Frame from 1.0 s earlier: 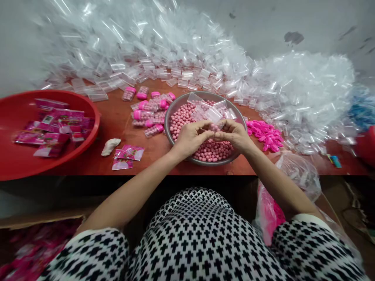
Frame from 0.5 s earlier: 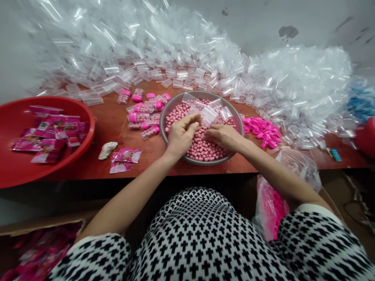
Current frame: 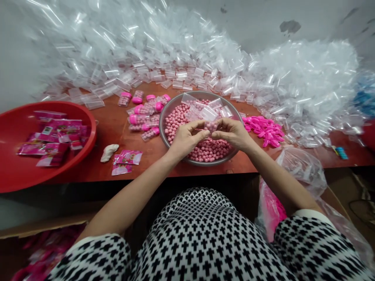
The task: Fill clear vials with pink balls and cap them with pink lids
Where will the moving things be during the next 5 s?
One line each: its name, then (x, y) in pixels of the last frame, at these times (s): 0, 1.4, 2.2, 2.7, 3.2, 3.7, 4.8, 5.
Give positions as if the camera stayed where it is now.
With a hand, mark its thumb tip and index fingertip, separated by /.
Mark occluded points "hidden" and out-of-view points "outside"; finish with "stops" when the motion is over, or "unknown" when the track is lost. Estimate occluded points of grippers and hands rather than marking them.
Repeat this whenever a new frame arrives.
clear plastic vial: (212, 126) (198, 136) (212, 133) (212, 134) (214, 144) (213, 131) (152, 112) (142, 109)
pink lid: hidden (246, 138) (252, 119) (216, 128) (218, 138) (217, 125) (147, 109) (135, 107)
left hand: (213, 133)/(212, 125) (213, 131)/(212, 125) (218, 135)/(218, 130) (214, 138)/(218, 137) (216, 144)/(213, 150) (209, 132)/(213, 135) unknown
right hand: (210, 137)/(213, 131) (250, 138)/(246, 138) (250, 126)/(248, 122) (218, 140)/(215, 137) (218, 148)/(217, 145) (211, 140)/(208, 116) (209, 118)/(209, 110) (208, 120)/(207, 113)

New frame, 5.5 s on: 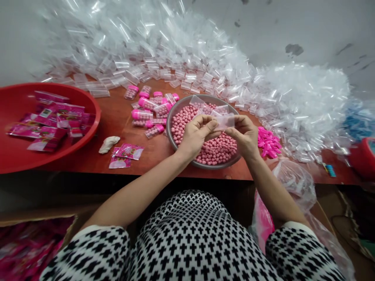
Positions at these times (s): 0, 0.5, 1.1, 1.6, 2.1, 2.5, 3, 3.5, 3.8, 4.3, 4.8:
clear plastic vial: (224, 121) (225, 133) (214, 131) (216, 133) (214, 136) (215, 136) (215, 135) (218, 138) (213, 140) (215, 145) (213, 146)
pink lid: hidden hidden hidden hidden hidden (249, 138) (249, 138) (225, 132) (220, 137) (221, 144) (219, 145)
left hand: (221, 122)/(215, 124) (201, 128)/(201, 122) (213, 137)/(215, 131) (221, 135)/(215, 132) (218, 134)/(213, 129) (218, 135)/(214, 131) (220, 137)/(219, 131) (221, 143)/(223, 139) (218, 141)/(222, 138) (219, 146)/(223, 147) (215, 146)/(218, 147)
right hand: (223, 129)/(224, 123) (223, 136)/(220, 138) (216, 136)/(216, 130) (259, 135)/(256, 134) (248, 135)/(246, 135) (249, 134)/(248, 133) (247, 141)/(246, 141) (228, 137)/(221, 126) (223, 143)/(215, 129) (227, 149)/(222, 134) (223, 149)/(215, 134)

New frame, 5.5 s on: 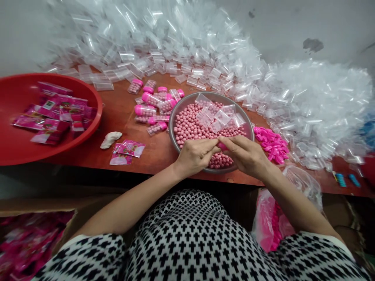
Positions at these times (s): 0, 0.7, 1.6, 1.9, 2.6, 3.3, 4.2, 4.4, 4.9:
pink lid: (223, 146) (230, 147) hidden hidden hidden hidden hidden hidden hidden
clear plastic vial: hidden hidden (225, 117) (237, 121) (223, 134) (214, 136) (218, 138) (219, 138) (219, 141)
pink lid: hidden hidden hidden hidden hidden (261, 135) (262, 142) (262, 144) (229, 132)
left hand: (219, 147)/(223, 148) (223, 148)/(231, 146) (183, 107)/(183, 94) (201, 129)/(206, 122) (218, 141)/(220, 131) (218, 137)/(213, 131) (223, 139)/(217, 131) (224, 142)/(221, 134) (221, 146)/(228, 141)
right hand: (227, 152)/(218, 136) (234, 148)/(222, 148) (221, 119)/(222, 114) (231, 135)/(228, 134) (221, 143)/(225, 135) (262, 136)/(258, 136) unknown

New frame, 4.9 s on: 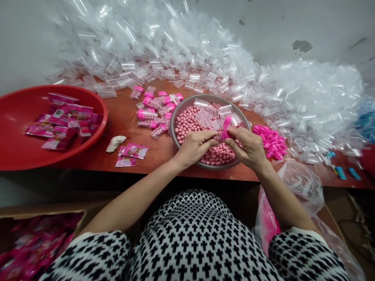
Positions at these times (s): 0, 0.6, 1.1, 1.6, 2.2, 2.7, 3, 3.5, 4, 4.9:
clear plastic vial: (217, 138) (216, 143) (214, 137) (213, 135) (213, 136) (169, 91) hidden hidden hidden hidden
pink lid: (226, 128) (224, 136) (219, 130) (217, 129) (214, 127) (173, 85) hidden hidden hidden hidden
clear plastic vial: hidden hidden hidden hidden hidden (234, 119) (235, 118) (229, 120) (231, 120) (215, 129)
left hand: (219, 142)/(226, 137) (218, 143)/(223, 140) (217, 142)/(217, 144) (214, 134)/(214, 131) (212, 133)/(207, 131) (173, 89)/(164, 88) (189, 110)/(186, 105) (200, 125)/(202, 122) (206, 128)/(209, 122) (213, 135)/(215, 131)
right hand: (224, 140)/(220, 133) (225, 145)/(219, 143) (224, 141)/(215, 131) (210, 144)/(215, 117) (208, 139)/(211, 119) (257, 127)/(259, 121) (242, 122)/(240, 117) (230, 119)/(230, 116) (228, 133)/(225, 134) (216, 140)/(218, 128)

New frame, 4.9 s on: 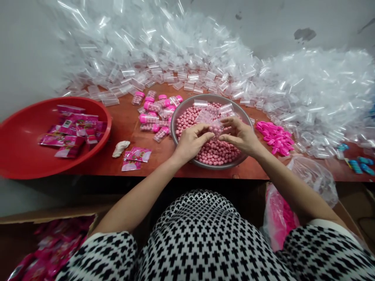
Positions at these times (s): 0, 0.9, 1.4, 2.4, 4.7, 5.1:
clear plastic vial: (216, 129) (202, 136) (195, 137) (216, 134) (176, 93) (164, 92)
pink lid: hidden (260, 125) (245, 125) (224, 135) (181, 87) (171, 92)
left hand: (214, 135)/(216, 130) (212, 135)/(210, 129) (211, 132)/(209, 127) (218, 135)/(218, 130) (178, 94)/(176, 83) (207, 132)/(209, 121)
right hand: (217, 140)/(219, 127) (228, 139)/(225, 134) (244, 122)/(242, 122) (226, 132)/(222, 122) (224, 122)/(220, 116) (221, 126)/(216, 121)

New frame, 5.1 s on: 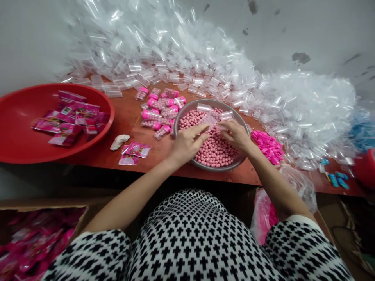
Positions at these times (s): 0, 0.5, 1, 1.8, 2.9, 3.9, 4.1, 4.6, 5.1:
clear plastic vial: (221, 128) (223, 135) (228, 142) (221, 137) (222, 133) (213, 139) (216, 140) stops
left hand: (209, 136)/(212, 126) (222, 140)/(223, 136) (210, 119)/(212, 107) (222, 141)/(221, 137) (222, 140)/(220, 137) (216, 137)/(213, 131) (220, 138)/(217, 132) (222, 140)/(218, 133) (224, 134)/(222, 133)
right hand: (221, 132)/(216, 126) (223, 142)/(221, 134) (227, 143)/(224, 144) (223, 143)/(224, 138) (222, 141)/(222, 129) (248, 132)/(244, 127) (260, 140)/(258, 140) (257, 140)/(254, 144) unknown

